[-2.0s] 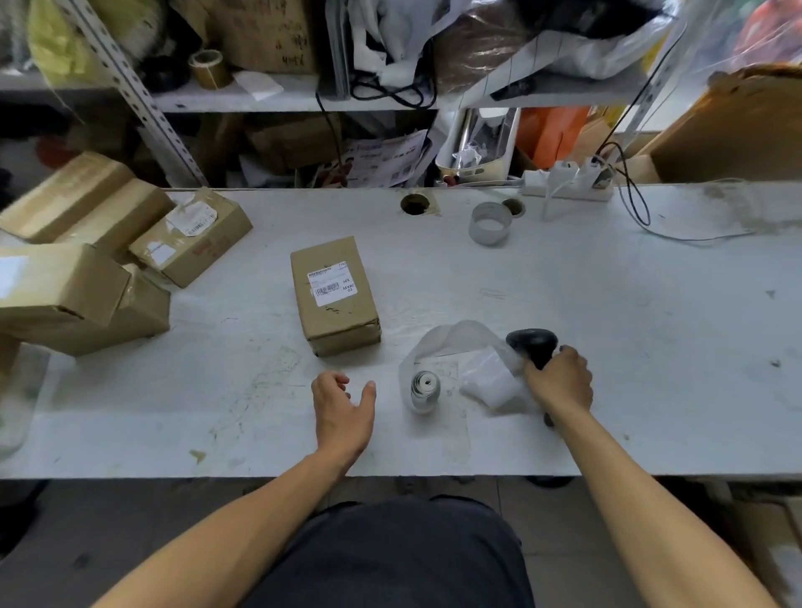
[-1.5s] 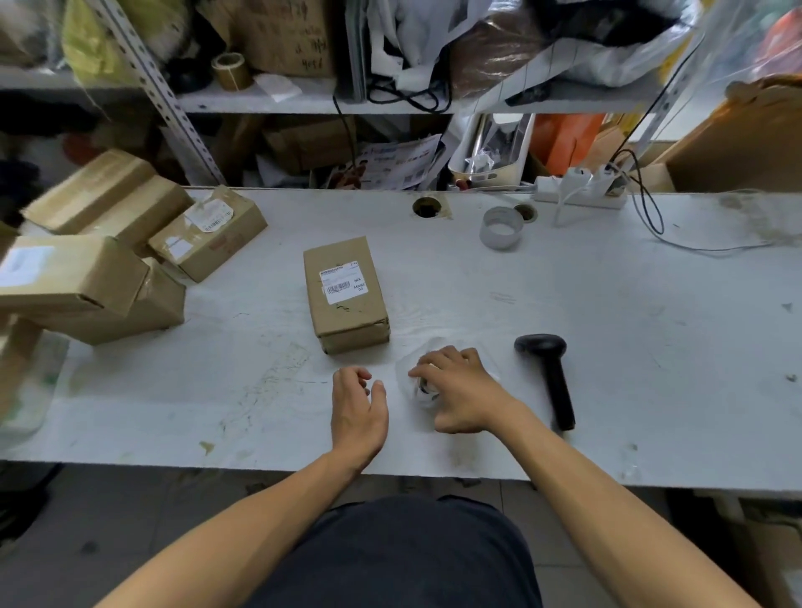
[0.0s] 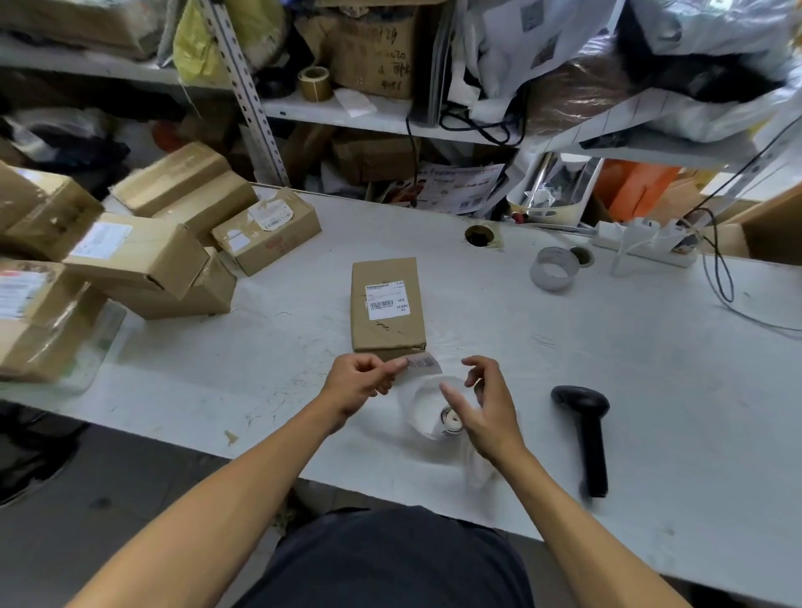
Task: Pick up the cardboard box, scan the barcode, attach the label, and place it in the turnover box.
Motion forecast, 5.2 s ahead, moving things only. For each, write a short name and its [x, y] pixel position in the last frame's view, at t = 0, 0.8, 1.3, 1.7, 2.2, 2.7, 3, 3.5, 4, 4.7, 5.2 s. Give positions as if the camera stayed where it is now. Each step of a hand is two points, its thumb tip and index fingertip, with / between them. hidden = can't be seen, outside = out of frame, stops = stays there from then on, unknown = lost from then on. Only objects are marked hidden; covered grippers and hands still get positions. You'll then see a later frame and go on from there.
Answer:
cardboard box with white shipping label: [387, 307] [385, 301] [435, 303] [730, 457] outside outside outside outside outside outside outside
white sticker with Chinese characters: [419, 364] [403, 323] [442, 334] [698, 497] outside outside outside outside outside outside hidden
left hand: [404, 362]/[391, 381] [368, 333]/[348, 309] [396, 337]/[397, 304] [634, 478]/[662, 422] outside outside outside outside outside outside outside
right hand: [444, 387]/[460, 367] [392, 327]/[413, 294] [442, 351]/[476, 331] [723, 542]/[779, 543] outside outside outside outside outside outside outside

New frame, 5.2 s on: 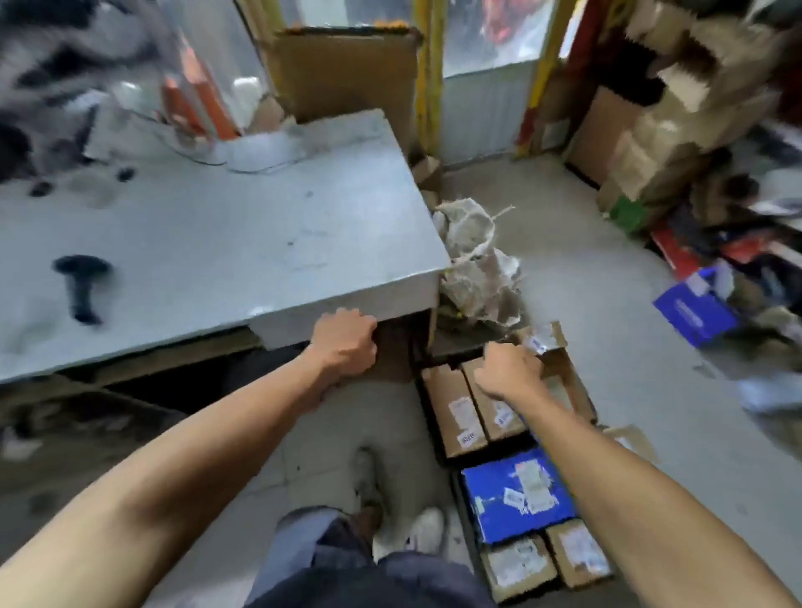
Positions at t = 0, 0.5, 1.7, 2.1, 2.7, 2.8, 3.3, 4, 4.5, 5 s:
black barcode scanner: [83, 283] [83, 283] [83, 283] [83, 283] [83, 283] [83, 283] [83, 283] outside outside outside
left hand: [369, 340]/[371, 333] outside outside outside outside outside outside outside outside outside
right hand: [482, 369]/[488, 364] [85, 337]/[95, 321] outside outside outside outside outside/[13, 225] outside outside outside

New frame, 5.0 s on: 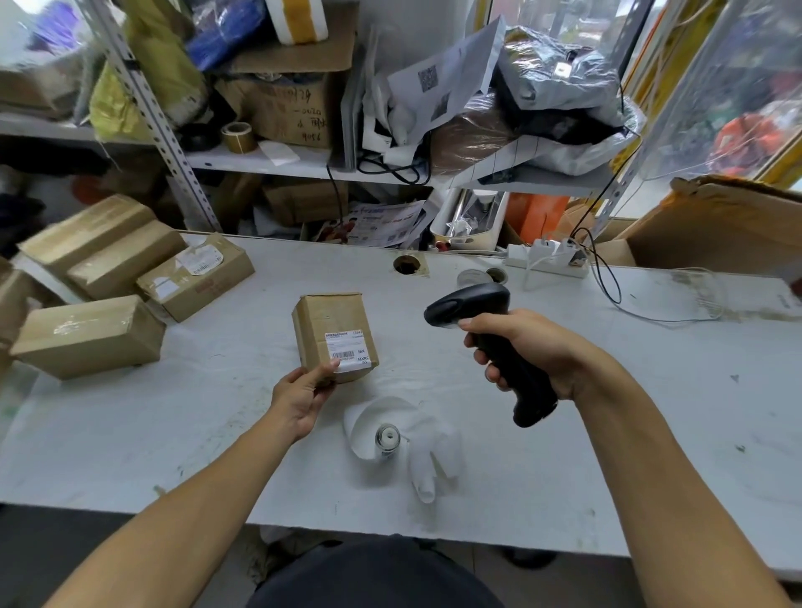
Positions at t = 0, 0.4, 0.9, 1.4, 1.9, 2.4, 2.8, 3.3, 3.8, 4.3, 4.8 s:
small cardboard box with white shipping label: [336, 336] [326, 353] [326, 353] [326, 353] [326, 353] [326, 353] [326, 353] [330, 357] [458, 335] outside outside
black barcode scanner: [496, 347] [498, 413] [490, 427] stops
label roll with trailing backing strip: [387, 440] [387, 440] [387, 440] [381, 423] [385, 434] [395, 442] stops
white sticker with Chinese characters: hidden hidden hidden [376, 419] [372, 443] [332, 400] [319, 387] [323, 341] [461, 327] outside outside
left hand: [337, 366]/[331, 363] [312, 367]/[312, 377] [286, 420]/[296, 440] [381, 450]/[368, 418] [366, 430]/[374, 430] [323, 404]/[309, 422] [307, 382]/[302, 378] [302, 358]/[294, 340] [428, 335]/[436, 304] outside outside
right hand: [459, 326]/[467, 347] [475, 400]/[483, 411] [413, 458]/[397, 406] [382, 413]/[382, 410] [374, 432]/[385, 424] [373, 413]/[381, 387] [320, 374]/[314, 351] [327, 347]/[358, 318] [475, 358]/[480, 335] outside outside

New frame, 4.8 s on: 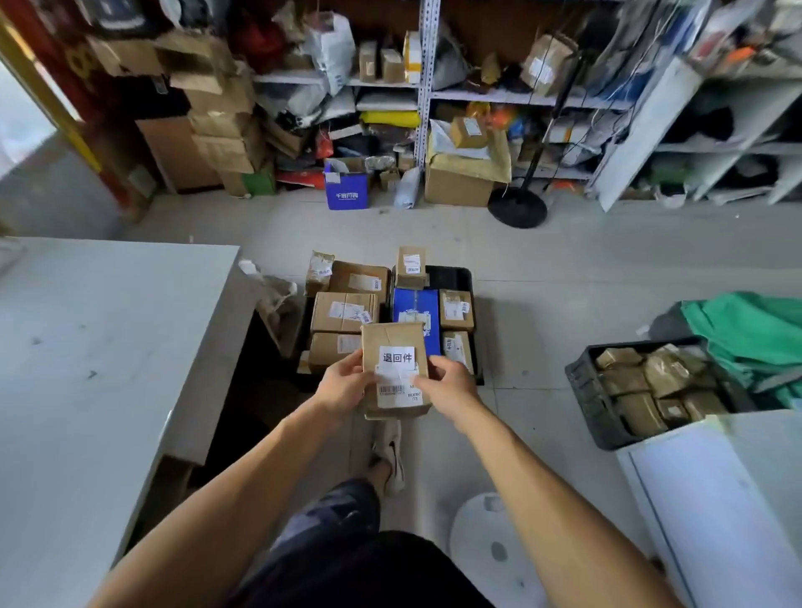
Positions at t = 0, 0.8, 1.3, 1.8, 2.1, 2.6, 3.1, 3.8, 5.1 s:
small cardboard box with white shipping label: [396, 369] [477, 226] [450, 252] [440, 258] [439, 258] [439, 258] hidden hidden hidden
white sticker with Chinese characters: [397, 357] [479, 222] [451, 252] [440, 261] [440, 262] [440, 262] hidden hidden hidden
left hand: [377, 375]/[372, 348] [466, 232]/[460, 230] [441, 266]/[447, 264] [441, 276]/[440, 270] [449, 269]/[444, 274] [438, 246]/[434, 249] [309, 405]/[280, 417] outside unknown
right hand: [414, 379]/[413, 364] [490, 237]/[498, 235] [457, 264]/[463, 262] [448, 274]/[450, 269] [466, 271]/[463, 270] [452, 225]/[446, 228] [304, 337]/[291, 339] outside unknown

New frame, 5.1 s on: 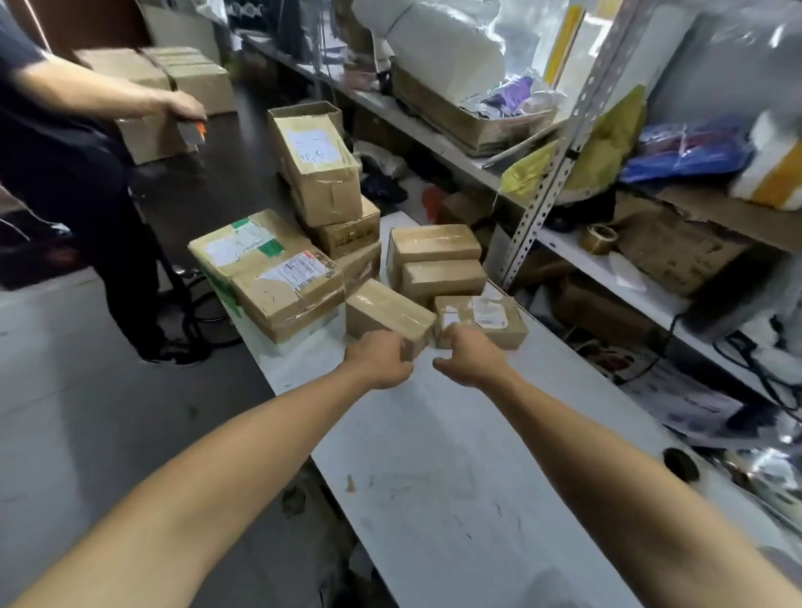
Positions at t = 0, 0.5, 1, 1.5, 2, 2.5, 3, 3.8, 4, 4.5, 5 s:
taped cardboard box with blue-marked label: [390, 316] [390, 323] [500, 377] [584, 486] [644, 539] [625, 557] [610, 543] [581, 513] [576, 511] [513, 489] [515, 501]
left hand: [408, 363]/[400, 358] [375, 349]/[368, 348] [468, 355]/[454, 375] [569, 498]/[561, 479] [638, 538]/[609, 501] [656, 592]/[616, 501] [646, 577]/[596, 489] [601, 540]/[557, 472] [596, 534]/[556, 471] [520, 500]/[504, 490] [497, 496]/[498, 528]
right hand: [435, 361]/[445, 340] [395, 345]/[421, 316] [491, 425]/[546, 388] [578, 598]/[631, 546] outside/[719, 602] outside outside outside outside outside outside

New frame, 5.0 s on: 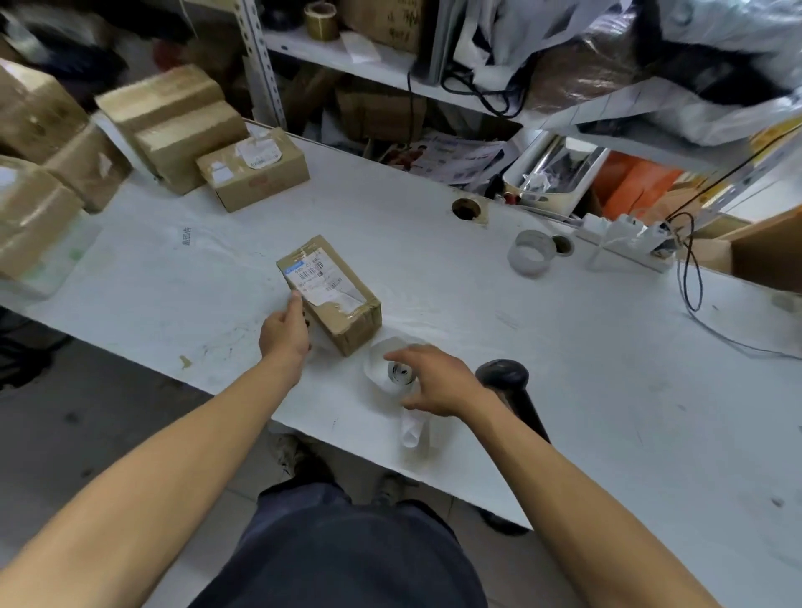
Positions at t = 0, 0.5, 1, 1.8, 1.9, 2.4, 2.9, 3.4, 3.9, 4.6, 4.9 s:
taped cardboard box with blue-marked label: [330, 295] [329, 291] [329, 291] [329, 291] [329, 291] [331, 294] [354, 300] [586, 385] outside outside outside
white sticker with Chinese characters: hidden [406, 358] [398, 373] [345, 305] [333, 301] [337, 302] [350, 319] [571, 436] outside outside outside
left hand: [294, 292]/[309, 316] [409, 382]/[403, 349] [381, 348]/[392, 358] [333, 313]/[308, 309] [322, 308]/[302, 293] [309, 302]/[281, 280] [327, 312]/[323, 279] [555, 427]/[566, 370] outside outside outside
right hand: [405, 396]/[386, 356] [404, 341]/[400, 351] [404, 360]/[409, 363] [348, 310]/[340, 287] [340, 304]/[335, 277] [334, 301]/[359, 280] [359, 328]/[369, 313] [593, 458]/[612, 448] outside outside outside

